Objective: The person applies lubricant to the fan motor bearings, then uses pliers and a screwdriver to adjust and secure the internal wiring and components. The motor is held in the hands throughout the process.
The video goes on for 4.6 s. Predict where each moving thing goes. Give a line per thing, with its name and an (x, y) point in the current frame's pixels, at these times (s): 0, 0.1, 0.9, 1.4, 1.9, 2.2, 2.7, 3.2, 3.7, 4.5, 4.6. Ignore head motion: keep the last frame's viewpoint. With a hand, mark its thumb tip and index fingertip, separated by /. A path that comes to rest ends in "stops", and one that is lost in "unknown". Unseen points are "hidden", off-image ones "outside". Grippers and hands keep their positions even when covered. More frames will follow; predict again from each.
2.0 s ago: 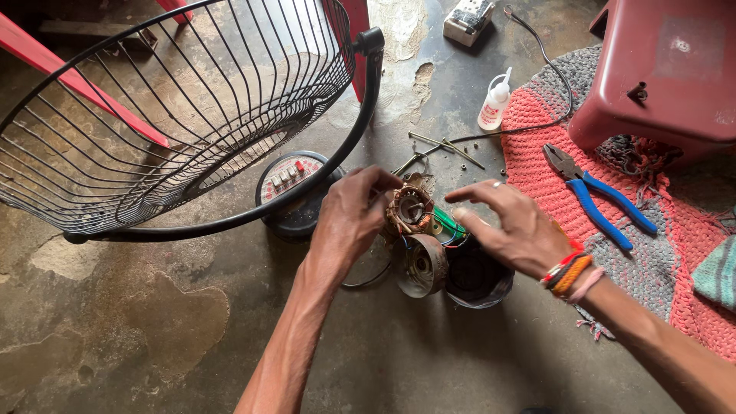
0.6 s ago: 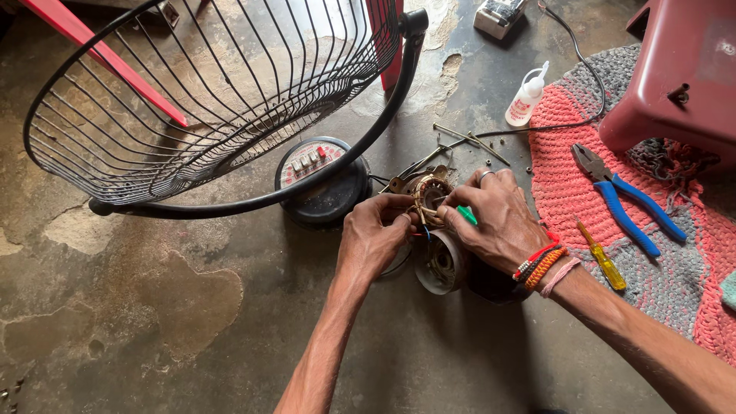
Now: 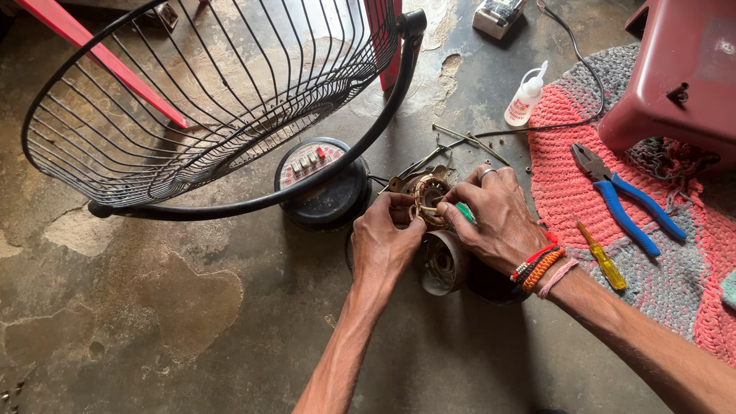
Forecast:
left hand: (418, 219)/(407, 202) (416, 218)/(407, 202) (412, 202)/(406, 202) (411, 200)/(407, 198) (413, 205)/(412, 196) (409, 203)/(410, 196) (417, 207)/(415, 196) (416, 193)/(406, 191) (409, 198)/(409, 190) stops
right hand: (442, 212)/(449, 200) (441, 213)/(449, 199) (447, 213)/(443, 199) (440, 216)/(438, 200) (426, 215)/(428, 199) (425, 211)/(428, 191) (435, 210)/(436, 194) (432, 212)/(431, 197) (427, 210)/(431, 193) (433, 212)/(425, 193) (436, 217)/(423, 196)

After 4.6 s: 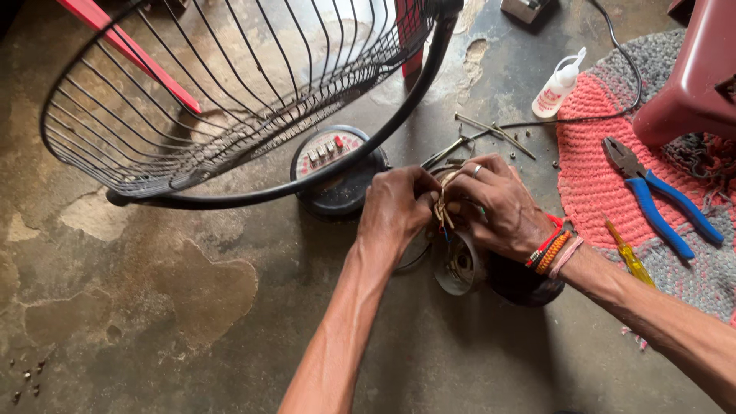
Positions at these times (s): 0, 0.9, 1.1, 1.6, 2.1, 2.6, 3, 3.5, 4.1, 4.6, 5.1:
left hand: (434, 190)/(436, 184) (442, 193)/(434, 189) (439, 190)/(432, 189) (444, 191)/(440, 189) (435, 179)/(433, 180) (428, 179)/(426, 174) (426, 180)/(424, 176) (422, 182)/(420, 178) (431, 180)/(435, 173) (421, 170)/(420, 169) (428, 188)/(427, 180)
right hand: (462, 214)/(448, 190) (454, 197)/(446, 177) (453, 197)/(444, 176) (456, 198)/(444, 171) (458, 204)/(447, 169) (450, 199)/(441, 164) (452, 202)/(437, 166) (461, 203)/(439, 159) stops

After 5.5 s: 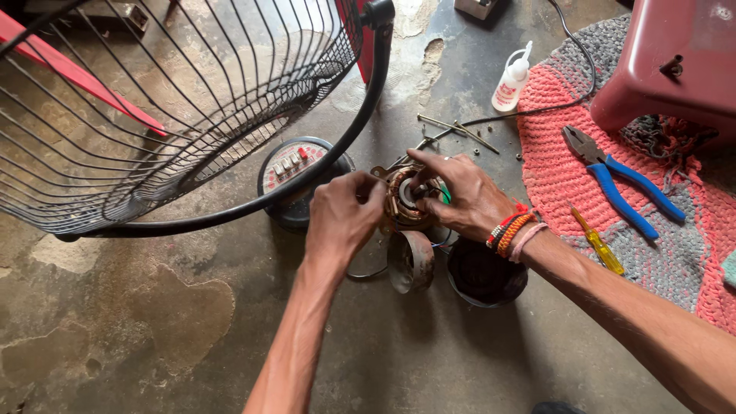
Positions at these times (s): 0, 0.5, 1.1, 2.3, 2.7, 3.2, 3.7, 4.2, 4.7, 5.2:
fan motor stator with copper windings: (411, 194) (416, 195) (408, 188) (394, 206) (398, 212) (399, 231) (390, 226) (391, 229) (400, 223) (401, 221)
left hand: (375, 187)/(376, 188) (397, 173)/(393, 167) (390, 182)/(389, 166) (405, 227)/(387, 196) (404, 206)/(389, 173) (398, 220)/(385, 197) (395, 217)/(386, 209) (388, 219)/(386, 207) (390, 226)/(384, 209) (389, 225)/(384, 218)
right hand: (427, 202)/(407, 149) (423, 205)/(418, 152) (420, 175)/(414, 163) (402, 197)/(389, 181) (405, 190)/(396, 175) (410, 209)/(408, 199) (404, 210)/(396, 196) (395, 206)/(406, 190) (445, 193)/(443, 180) (440, 278)/(428, 212)

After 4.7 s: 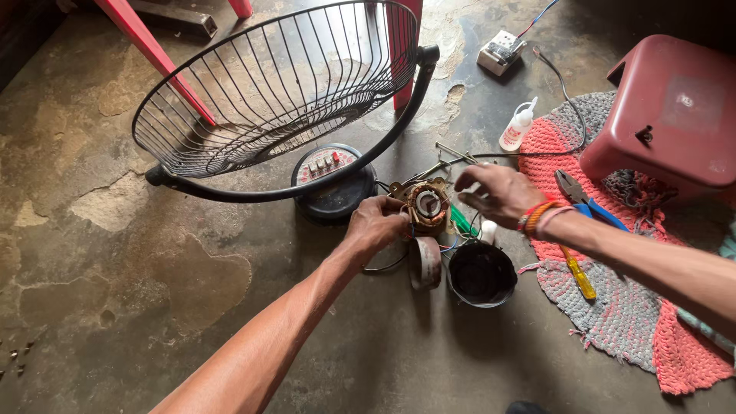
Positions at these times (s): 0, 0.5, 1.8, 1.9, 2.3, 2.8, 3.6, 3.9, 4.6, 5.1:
round metal motor end cover: (424, 262) (407, 254) (406, 260) (406, 259) (402, 251) (398, 239) (385, 247) (381, 241) (379, 247) (377, 249)
black plastic motor cap: (481, 274) (481, 274) (483, 273) (483, 273) (488, 272) (462, 287) (457, 296) stops
small white capacitor: (488, 231) (488, 231) (455, 241) (455, 240) (457, 238) (435, 241) (428, 247) stops
left hand: (408, 219)/(402, 207) (406, 220)/(399, 216) (415, 238)/(392, 233) (430, 256)/(406, 233) (410, 226)/(400, 236) (392, 210)/(407, 221) (398, 209)/(393, 214) (405, 219)/(395, 218) (401, 236)/(388, 220) (402, 238)/(389, 222)
right hand: (458, 197)/(458, 187) (449, 264)/(444, 209) (482, 249)/(469, 243) (480, 248)/(464, 242) (489, 246)/(468, 239) (468, 259)/(449, 251) (422, 219)/(415, 173) (426, 221)/(420, 175) (445, 210)/(421, 175) (441, 226)/(439, 225)

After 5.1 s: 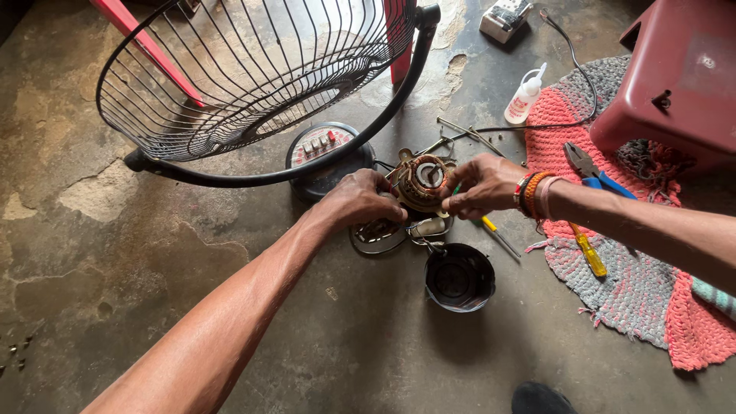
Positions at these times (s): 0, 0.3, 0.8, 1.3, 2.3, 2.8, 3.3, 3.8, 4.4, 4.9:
round metal motor end cover: (376, 228) (378, 231) hidden hidden (400, 216) stops
blue-handled pliers: (598, 182) (598, 182) (598, 182) (598, 182) (598, 182) (598, 182) (598, 182) (596, 184) (503, 191) (512, 170)
left hand: (403, 216)/(389, 200) (404, 223)/(390, 198) (433, 214)/(409, 203) (429, 192)/(424, 195) (430, 190)/(428, 192) (433, 187)/(433, 190) (485, 186)/(477, 184) (463, 163)/(468, 151) (440, 184)/(425, 172) (480, 181)/(473, 180)
right hand: (443, 203)/(442, 202) (441, 205)/(432, 189) (438, 195)/(433, 189) (439, 192)/(442, 182) (446, 184)/(440, 190) (454, 189)/(439, 187) (524, 177)/(536, 157) (580, 202)/(615, 175) (493, 203)/(479, 200) (483, 207)/(486, 174)

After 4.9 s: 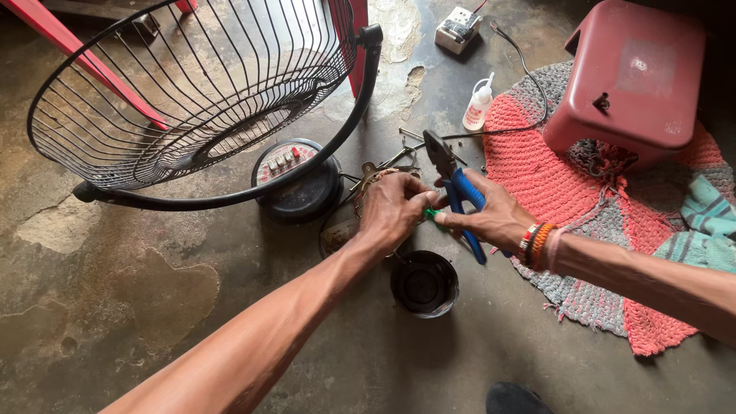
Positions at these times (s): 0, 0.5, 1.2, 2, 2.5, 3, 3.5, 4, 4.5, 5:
blue-handled pliers: (457, 185) (476, 173) (481, 195) (490, 195) (492, 193) (488, 208) (485, 197) (487, 185) (488, 196) (497, 190)
left hand: (433, 195)/(428, 194) (434, 201)/(433, 199) (441, 191)/(444, 189) (443, 190)/(442, 192) (441, 190)/(442, 191) (442, 188)/(442, 189) (444, 182)/(444, 187) (443, 183)/(444, 186) (442, 185)/(442, 189) (454, 194)/(445, 193)
right hand: (438, 220)/(440, 187) (456, 196)/(462, 176) (489, 215)/(493, 203) (501, 221)/(503, 207) (506, 221)/(500, 204) (506, 232)/(505, 220) (501, 228)/(501, 211) (502, 217)/(502, 200) (500, 224)/(506, 207) (506, 217)/(510, 198)

